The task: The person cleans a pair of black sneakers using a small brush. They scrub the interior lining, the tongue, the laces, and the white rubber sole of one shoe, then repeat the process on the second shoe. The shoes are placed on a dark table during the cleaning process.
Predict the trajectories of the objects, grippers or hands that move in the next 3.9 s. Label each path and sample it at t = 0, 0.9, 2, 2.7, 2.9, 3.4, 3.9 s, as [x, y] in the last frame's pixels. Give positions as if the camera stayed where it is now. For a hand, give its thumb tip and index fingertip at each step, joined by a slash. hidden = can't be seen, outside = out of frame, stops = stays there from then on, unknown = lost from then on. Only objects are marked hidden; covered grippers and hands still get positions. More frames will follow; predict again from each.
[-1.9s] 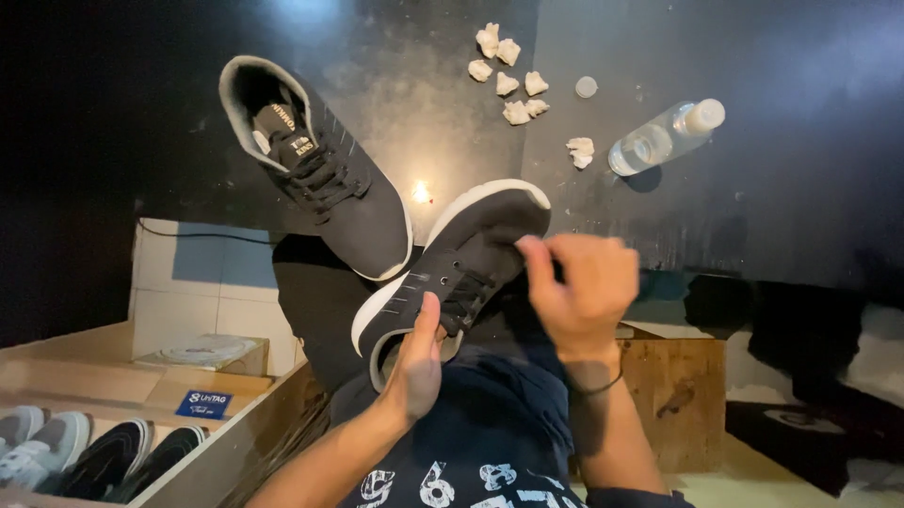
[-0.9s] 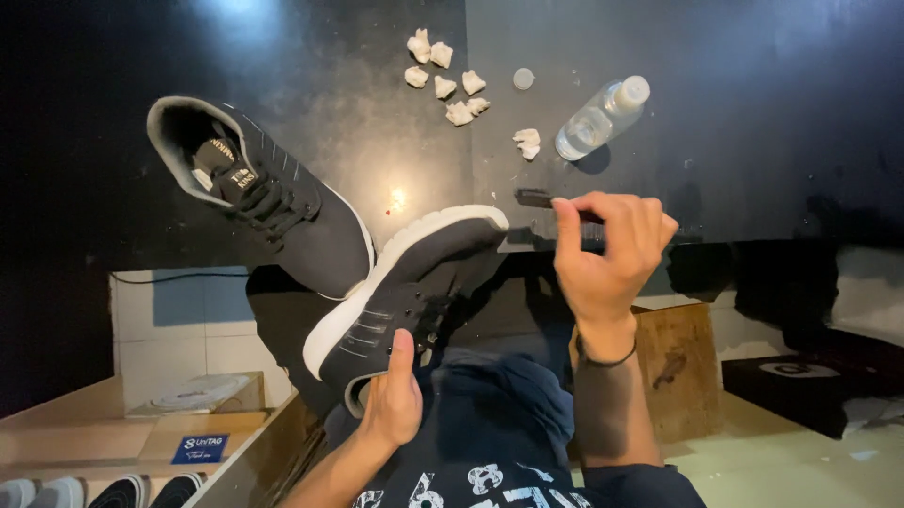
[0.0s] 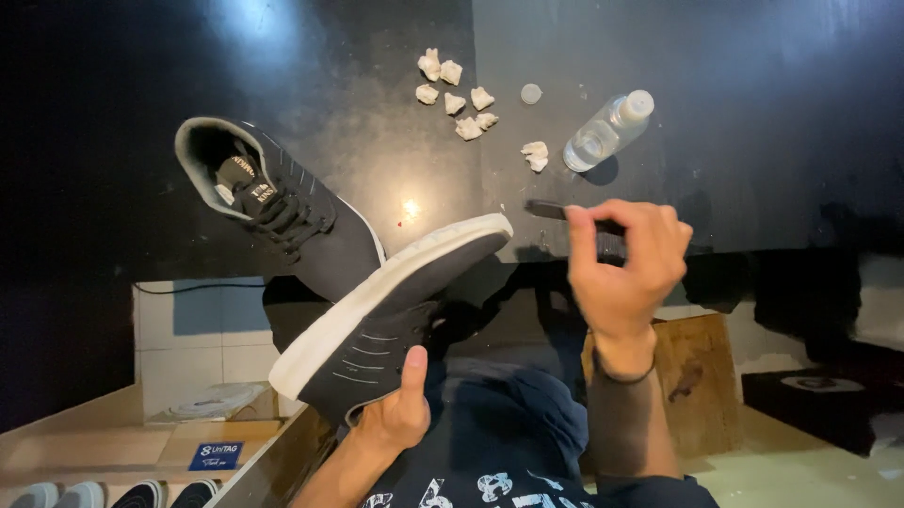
black sneaker with white sole: [384, 313] [382, 306] [349, 298] [342, 301] [331, 304] [348, 299] [404, 280]
small black brush: [579, 216] [550, 236] [531, 221] [498, 257] [551, 211] [545, 226] [520, 258]
left hand: [418, 353]/[416, 315] [459, 341]/[431, 331] [411, 333]/[408, 308] [388, 339]/[380, 295] [374, 346]/[371, 303] [358, 376]/[347, 349] [349, 331]/[386, 289]
right hand: [576, 200]/[590, 222] [533, 219]/[546, 239] [523, 201]/[536, 224] [480, 244]/[491, 253] [539, 195]/[548, 217] [534, 207]/[536, 228] [509, 252]/[525, 258]

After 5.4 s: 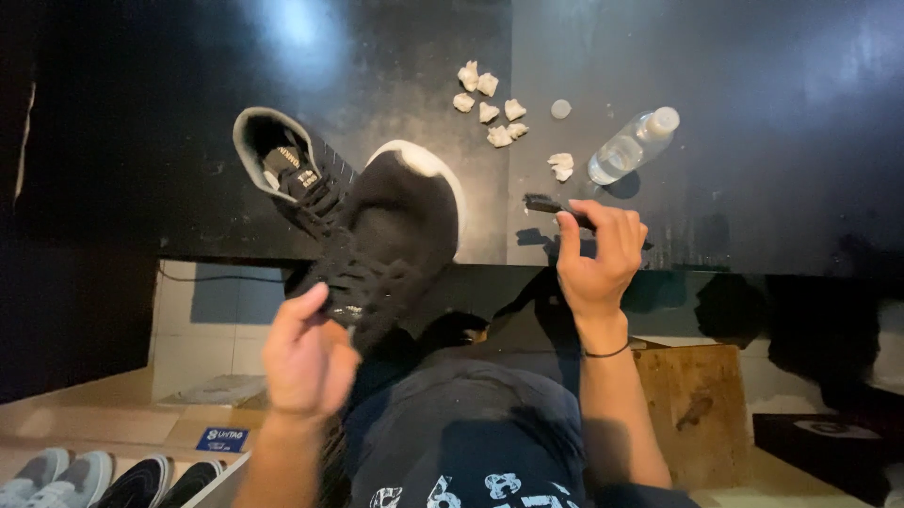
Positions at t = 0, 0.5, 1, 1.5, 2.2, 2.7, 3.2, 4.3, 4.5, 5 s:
black sneaker with white sole: [387, 240] [334, 159] [395, 135] [405, 132] [412, 127] [403, 125] [405, 126] [409, 143] [422, 145] [435, 54]
small black brush: [576, 216] [546, 225] [546, 224] [549, 221] [542, 222] [532, 220] stops
left hand: [323, 302]/[339, 298] [354, 99]/[235, 123] [434, 87]/[370, 75] [408, 98]/[399, 81] [391, 93]/[394, 96] [385, 116]/[383, 90] [385, 108]/[382, 88] [398, 102]/[400, 102] [412, 108]/[414, 114] [271, 96]/[343, 27]
right hand: [564, 211]/[574, 207] [535, 227]/[533, 223] [534, 230]/[534, 223] [500, 219]/[495, 203] [502, 224]/[503, 199] [399, 103]/[393, 96] [399, 107]/[419, 110] [438, 131]/[421, 125] [447, 116]/[422, 103] outside/[542, 88]

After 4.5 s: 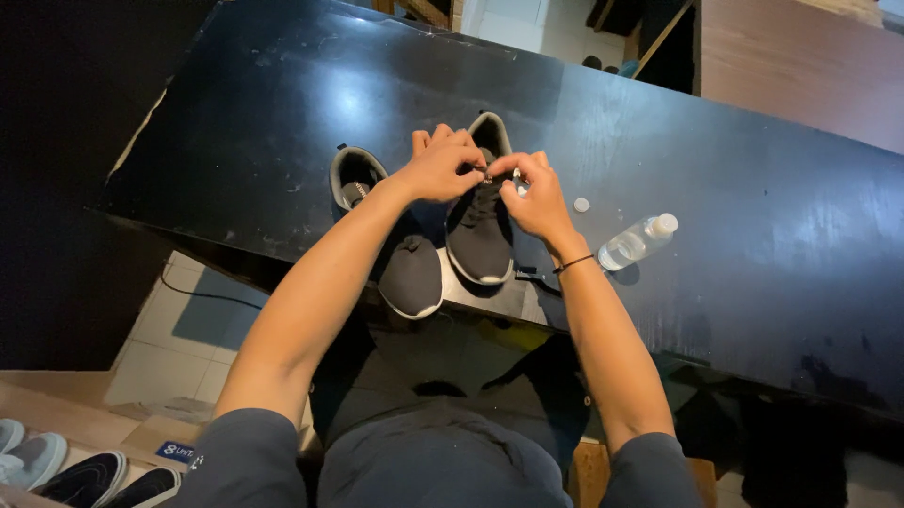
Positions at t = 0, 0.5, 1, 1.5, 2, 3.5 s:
black sneaker with white sole: [480, 205] [522, 139] [517, 135] [512, 178] [515, 176] [404, 168]
left hand: [479, 176]/[479, 180] [413, 137]/[468, 107] [487, 160]/[505, 170] [484, 184]/[497, 189] [497, 171]/[508, 164] [365, 152]/[417, 159]
right hand: [505, 187]/[490, 173] [598, 119]/[594, 176] [469, 249]/[499, 213] [479, 284]/[504, 280] [460, 290]/[484, 293] [456, 356]/[460, 300]

